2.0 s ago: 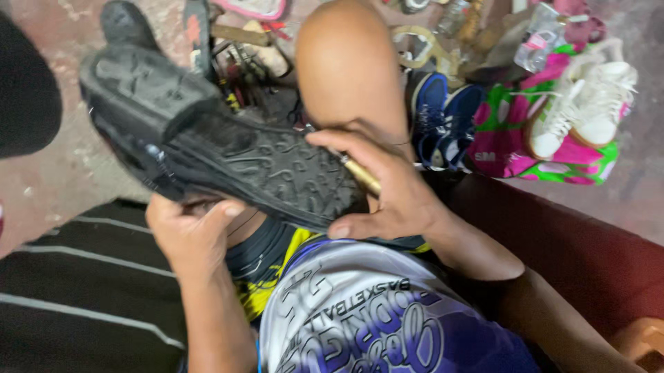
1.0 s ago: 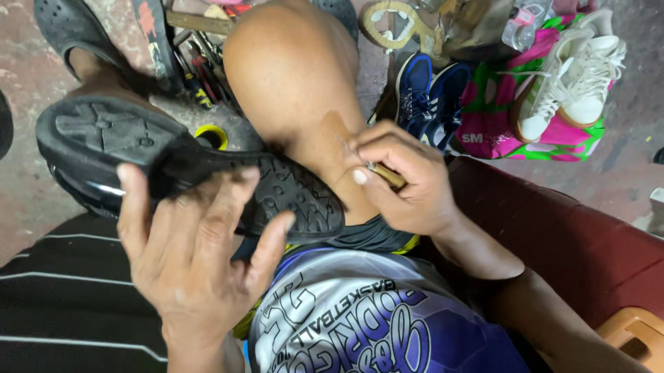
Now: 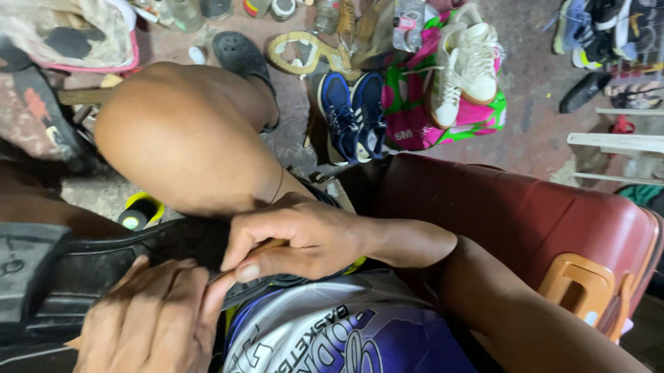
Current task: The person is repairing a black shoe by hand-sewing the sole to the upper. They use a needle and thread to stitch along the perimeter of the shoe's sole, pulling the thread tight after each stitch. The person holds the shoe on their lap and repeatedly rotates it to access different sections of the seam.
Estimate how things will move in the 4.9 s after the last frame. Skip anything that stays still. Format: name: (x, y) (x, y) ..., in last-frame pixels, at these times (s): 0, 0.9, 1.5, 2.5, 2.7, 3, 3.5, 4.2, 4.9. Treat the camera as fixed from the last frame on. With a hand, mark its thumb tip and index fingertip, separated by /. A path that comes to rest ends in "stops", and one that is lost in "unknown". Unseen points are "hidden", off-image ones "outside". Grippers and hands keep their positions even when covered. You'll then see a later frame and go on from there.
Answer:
black leather shoe: (104, 269) (97, 268) (91, 276) (84, 281) (83, 277) (90, 261) (157, 293) (165, 269) (168, 256)
wooden-handled stitching awl: (259, 252) (270, 211) (276, 186) (269, 259) (265, 262) (264, 260) (284, 258) (307, 255) hidden
left hand: (230, 266)/(195, 264) (234, 301)/(195, 283) (233, 299)/(187, 282) (237, 304)/(188, 277) (240, 300)/(190, 273) (234, 298)/(186, 270) (288, 303)/(252, 264) (281, 313)/(254, 258) (279, 307)/(264, 236)
right hand: (249, 276)/(246, 270) (306, 217)/(297, 206) (290, 199)/(280, 191) (283, 286)/(246, 281) (281, 280)/(239, 278) (285, 276)/(241, 269) (336, 263)/(292, 272) (332, 274)/(289, 264) (306, 283)/(293, 262)

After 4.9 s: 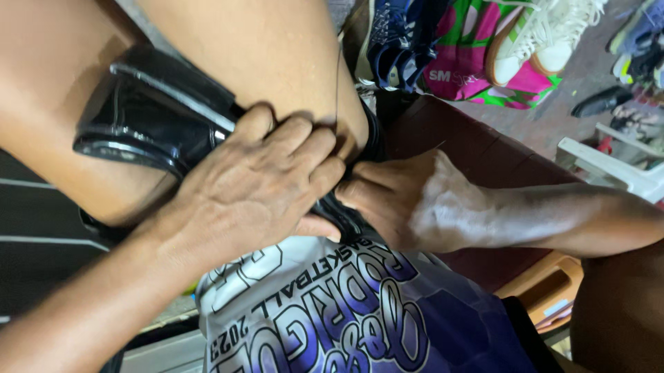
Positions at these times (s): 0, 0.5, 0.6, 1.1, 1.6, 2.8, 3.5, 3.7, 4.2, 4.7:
black leather shoe: (202, 140) (267, 180) (278, 166) (311, 145) (278, 171) (265, 182) (262, 182) (261, 182) (258, 174) (258, 176)
black sewing thread: (337, 88) (117, 259) (149, 237) (166, 224) hidden hidden hidden hidden hidden hidden
left hand: (326, 242)/(332, 156) outside (77, 233)/(80, 235) (175, 257)/(158, 254) (121, 231)/(147, 219) (277, 223)/(288, 194) (268, 226)/(276, 209) (270, 224)/(280, 207) (262, 218)/(273, 196) (264, 218)/(274, 189)
right hand: (361, 223)/(355, 196) (383, 188)/(367, 185) (385, 181)/(373, 179) (407, 166)/(391, 165) (405, 181)/(382, 180) (406, 204)/(362, 192) (394, 203)/(364, 186) (387, 202)/(362, 186) (386, 197)/(362, 182) (381, 193)/(367, 177)

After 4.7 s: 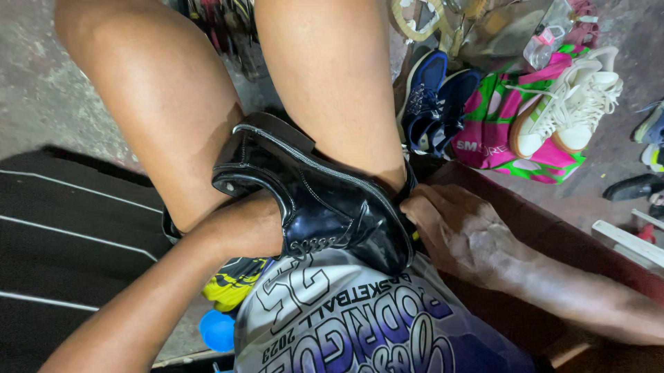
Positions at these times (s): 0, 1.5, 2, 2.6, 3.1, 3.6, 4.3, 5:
black leather shoe: (314, 199) (286, 195) (314, 179) (291, 173) (297, 188) (330, 185) (306, 181) (322, 197)
wooden-handled stitching awl: (415, 235) hidden hidden (448, 207) (495, 211) (477, 201) (457, 189) (473, 221)
black sewing thread: hidden (363, 176) (221, 219) (392, 189) (213, 226) (256, 214) (213, 221) (246, 222)
left hand: (312, 236)/(322, 213) (243, 231)/(258, 213) (462, 203)/(444, 172) (416, 174)/(399, 176) (421, 217)/(465, 156) (451, 255)/(452, 143) (449, 241)/(454, 122) (229, 239)/(232, 218)
right hand: (420, 227)/(411, 211) (442, 186)/(490, 181) (453, 199)/(511, 191) (432, 240)/(413, 201) (487, 209)/(484, 206) (501, 154)/(493, 133) (497, 180)/(474, 160) (473, 222)/(432, 173)

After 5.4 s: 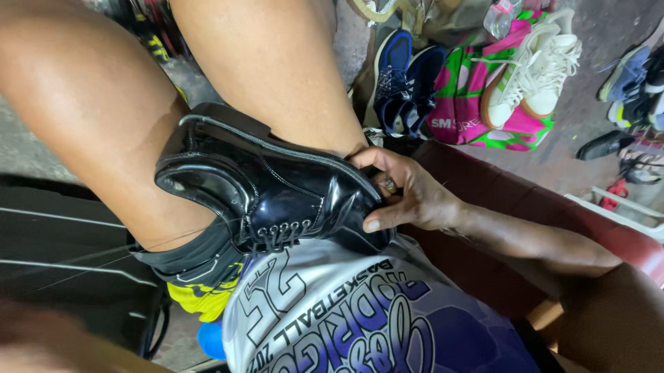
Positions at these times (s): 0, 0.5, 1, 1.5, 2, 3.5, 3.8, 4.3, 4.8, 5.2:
black leather shoe: (280, 186) (269, 194) (277, 192) (274, 195) (279, 223) (293, 222) (287, 229) (278, 240) stops
wooden-handled stitching awl: (388, 185) (384, 185) (393, 187) (383, 183) (385, 213) hidden hidden hidden hidden hidden
black sewing thread: (88, 264) (123, 217) (106, 213) (120, 214) (140, 243) (425, 175) stops
left hand: (102, 231)/(107, 242) (230, 223)/(221, 206) (224, 216)/(212, 224) (215, 232)/(205, 234) (253, 251)/(251, 247) (61, 240)/outside (32, 228)/outside (27, 225)/(4, 237) (51, 220)/outside (59, 227)/(10, 213)
right hand: (365, 225)/(350, 173) (368, 226)/(346, 169) (384, 235)/(352, 163) (383, 225)/(354, 174) (352, 216)/(367, 214) (340, 208)/(312, 190) (334, 219)/(304, 199) (323, 223)/(297, 200) (326, 226)/(285, 203) (325, 227)/(275, 208)

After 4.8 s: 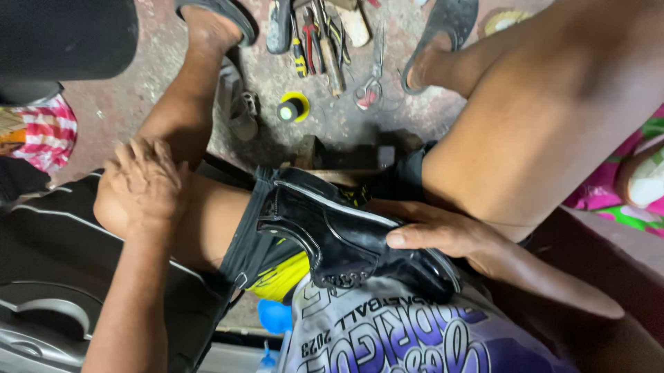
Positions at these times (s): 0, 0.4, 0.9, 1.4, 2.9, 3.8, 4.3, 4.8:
black leather shoe: (351, 236) (348, 236) (347, 235) (345, 235) (350, 217) (346, 206) stops
left hand: (183, 165)/(154, 150) (185, 172)/(160, 151) (181, 166)/(155, 147) (181, 169)/(147, 153) (212, 66)/(188, 10) (198, 28)/(175, 42) (200, 44)/(170, 51) (212, 39)/(170, 36)
right hand: (395, 241)/(360, 207) (394, 241)/(352, 209) (388, 244)/(358, 211) (389, 241)/(359, 206) (401, 222)/(359, 211) (394, 205)/(356, 199) (399, 205)/(356, 203) (393, 208)/(354, 202)

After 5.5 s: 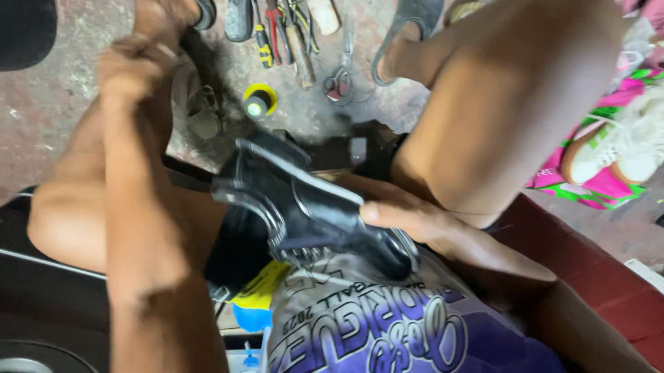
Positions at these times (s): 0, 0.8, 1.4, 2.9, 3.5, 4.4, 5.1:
black leather shoe: (313, 212) (316, 194) (324, 170) (292, 180) (287, 178) (271, 171) (266, 198)
wooden-handled stitching awl: hidden (400, 201) (424, 196) (461, 231) (426, 231) (414, 240) hidden
left hand: (172, 48)/(148, 29) (300, 232)/(289, 184) (333, 245)/(248, 194) (388, 271)/(358, 220) (394, 268)/(360, 215) (383, 255)/(351, 207) (370, 274)/(360, 228)
right hand: (376, 216)/(324, 190) (401, 223)/(366, 178) (391, 230)/(381, 173) (446, 228)/(444, 223) (421, 253)/(395, 244) (407, 263)/(379, 241) (413, 242)/(386, 230)

